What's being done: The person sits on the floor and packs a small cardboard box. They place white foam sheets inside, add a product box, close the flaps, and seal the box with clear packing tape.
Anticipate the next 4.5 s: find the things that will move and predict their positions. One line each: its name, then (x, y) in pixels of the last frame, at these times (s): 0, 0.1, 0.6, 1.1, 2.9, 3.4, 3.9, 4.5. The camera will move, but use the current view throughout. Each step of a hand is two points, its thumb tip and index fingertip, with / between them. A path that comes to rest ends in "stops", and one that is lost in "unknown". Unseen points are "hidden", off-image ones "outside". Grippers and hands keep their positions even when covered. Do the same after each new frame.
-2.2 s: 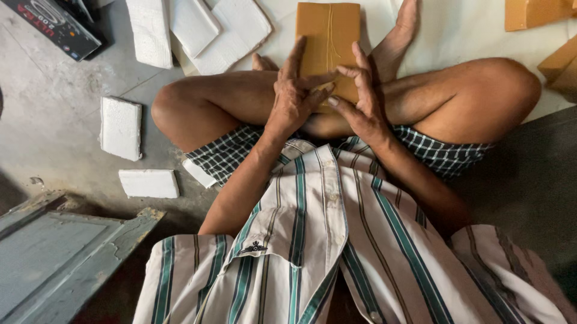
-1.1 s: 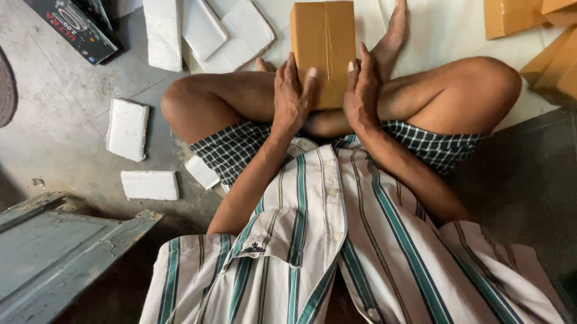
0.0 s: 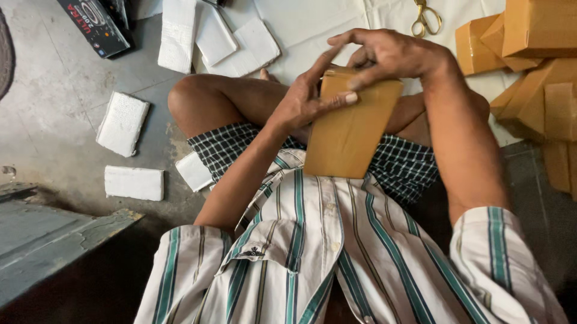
taped brown cardboard box: (352, 123) (344, 120) (331, 121) (330, 113) (332, 69) stops
left hand: (352, 98)/(343, 46) (345, 79)/(341, 54) (312, 70)/(313, 74) (309, 60)/(317, 59) outside outside outside outside
right hand: (358, 83)/(339, 40) (333, 71)/(329, 45) (319, 68)/(326, 72) (333, 69)/(326, 53) outside unknown

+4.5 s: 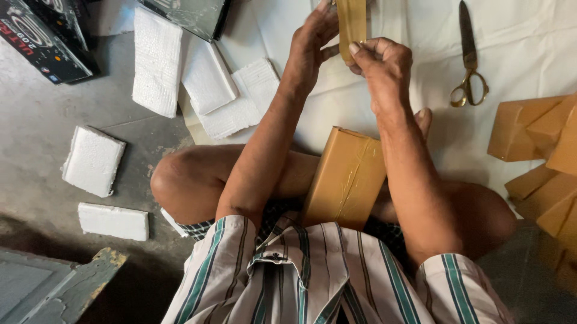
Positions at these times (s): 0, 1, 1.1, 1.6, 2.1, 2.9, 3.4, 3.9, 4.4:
taped brown cardboard box: (346, 178) (346, 178) (346, 178) (346, 178) (346, 178) (362, 169) (359, 167) (360, 211) (363, 238)
strip of brown packing tape: (352, 29) (350, 44) (348, 46) (340, 56) (336, 77) (373, 127) (369, 123) (368, 173) (373, 207)
left hand: (317, 12)/(343, 10) (347, 23)/(352, 30) (346, 25)/(351, 31) (343, 30)/(345, 38) (332, 55)/(330, 62) (359, 126)/(354, 113) (353, 124)/(320, 103) (367, 195)/(340, 161) (360, 219)/(350, 199)
right hand: (353, 43)/(355, 43) (353, 59)/(373, 43) (351, 64)/(372, 47) (342, 73)/(349, 68) (348, 92)/(350, 89) (388, 126)/(406, 104) (383, 130)/(412, 113) (374, 187)/(404, 155) (388, 209)/(393, 196)

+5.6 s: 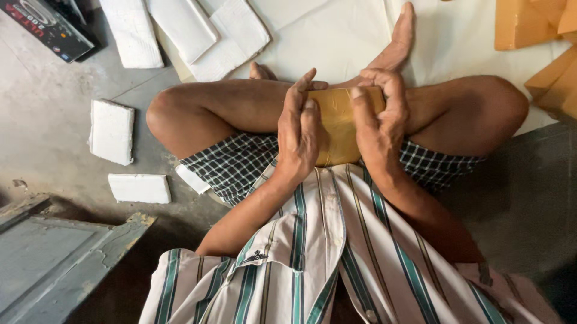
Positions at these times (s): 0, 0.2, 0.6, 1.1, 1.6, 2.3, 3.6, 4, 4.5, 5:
taped brown cardboard box: (341, 124) (333, 126) (336, 123) (319, 122) (324, 94) (334, 128) (331, 125) (335, 121) stops
left hand: (308, 102)/(309, 72) (295, 95)/(314, 75) (292, 85)/(317, 85) (360, 111)/(331, 73) (259, 49)/(263, 55) (287, 99)/(288, 103) (284, 93)/(285, 91) (283, 94)/(289, 94) (282, 89)/(293, 93) (279, 87)/(289, 87)
right hand: (357, 92)/(363, 75) (377, 85)/(370, 73) (400, 84)/(360, 88) (356, 107)/(356, 90) (388, 82)/(377, 58) (382, 88)/(365, 93) (378, 79)/(368, 84) (312, 87)/(335, 43) (361, 66)/(383, 32) (370, 86)/(385, 66)

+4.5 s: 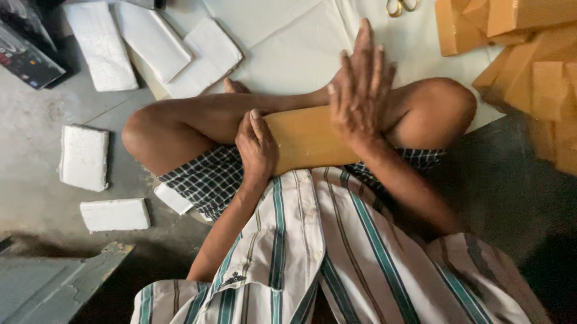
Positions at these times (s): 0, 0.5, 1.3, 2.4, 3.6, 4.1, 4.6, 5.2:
taped brown cardboard box: (307, 138) (310, 136) (304, 127) (301, 122) (309, 125) (301, 125) (312, 126) (309, 128)
left hand: (255, 111)/(266, 113) (252, 110)/(262, 108) (267, 112)/(270, 114) (256, 116)/(260, 105) (246, 116)/(260, 102) (238, 112)/(262, 103) (246, 121)/(253, 102) (261, 116)/(269, 115)
right hand: (328, 84)/(345, 53) (338, 102)/(350, 83) (315, 83)/(338, 41) (360, 81)/(344, 63) (253, 100)/(266, 55) (287, 79)/(300, 40) (182, 128)/(176, 76) (280, 115)/(289, 64)

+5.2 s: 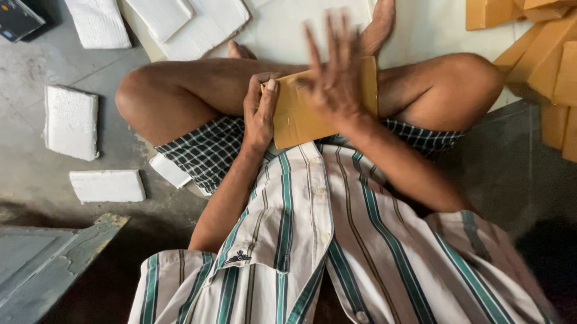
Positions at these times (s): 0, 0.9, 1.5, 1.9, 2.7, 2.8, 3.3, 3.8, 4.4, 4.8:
taped brown cardboard box: (322, 102) (316, 103) (327, 103) (328, 102) (328, 115) (341, 110) (571, 26) outside stops
left hand: (271, 85)/(279, 84) (284, 75)/(272, 77) (264, 80)/(273, 73) (270, 81)/(279, 72) (280, 76)/(286, 62) (261, 72)/(286, 58) (309, 84)/(308, 77) (305, 88)/(305, 81) (294, 91)/(295, 85) (305, 23)/(297, 25)
right hand: (293, 84)/(305, 27) (353, 57)/(354, 63) (246, 98)/(248, 55) (281, 75)/(306, 21) (365, 91)/(360, 77) (398, 87)/(389, 81) outside (559, 67)/(534, 56) (324, 38)/(321, 36) outside

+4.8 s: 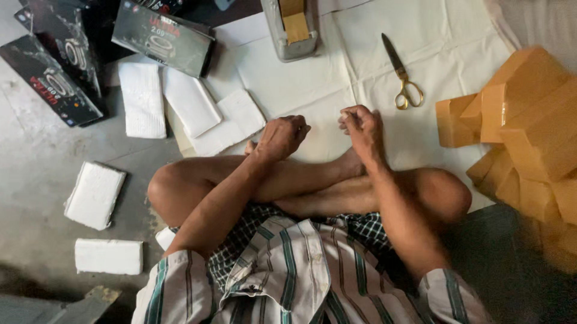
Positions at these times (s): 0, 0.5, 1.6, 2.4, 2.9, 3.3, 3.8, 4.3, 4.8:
open empty cardboard box: hidden hidden hidden hidden (367, 77) (314, 106) (316, 108) (310, 105) (311, 118)
left hand: (306, 130)/(300, 130) (303, 126)/(297, 112) (298, 109)/(297, 103) (299, 106)/(296, 104) (240, 78)/(262, 87) (224, 83)/(247, 81) (241, 82)/(257, 88) (238, 89)/(240, 87) (161, 168)/(155, 156)
right hand: (343, 114)/(340, 113) (322, 132)/(328, 123) (365, 51)/(365, 49) outside (402, 111)/(401, 108) (332, 135)/(339, 108) (293, 161)/(287, 122) (281, 153)/(287, 119) (325, 181)/(325, 172)

